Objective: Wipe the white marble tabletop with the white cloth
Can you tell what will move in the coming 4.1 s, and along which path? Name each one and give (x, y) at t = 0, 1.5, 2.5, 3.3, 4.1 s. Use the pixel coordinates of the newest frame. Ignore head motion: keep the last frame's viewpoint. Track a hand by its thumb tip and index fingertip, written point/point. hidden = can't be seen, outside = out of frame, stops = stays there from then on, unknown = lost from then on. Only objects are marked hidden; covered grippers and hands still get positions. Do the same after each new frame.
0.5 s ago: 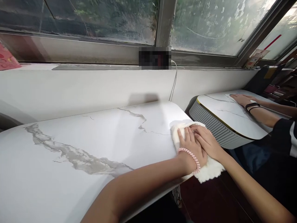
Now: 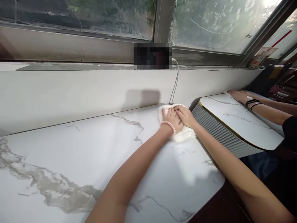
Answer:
white fluffy cloth: (177, 123) (181, 184) (136, 123) (145, 170) (118, 178)
left hand: (182, 121)/(178, 112) (189, 179)/(179, 154) (140, 117)/(139, 108) (150, 165)/(145, 144) (124, 173)/(122, 150)
right hand: (177, 111)/(173, 112) (178, 162)/(171, 156) (137, 109)/(135, 112) (144, 152)/(137, 148) (114, 158)/(112, 153)

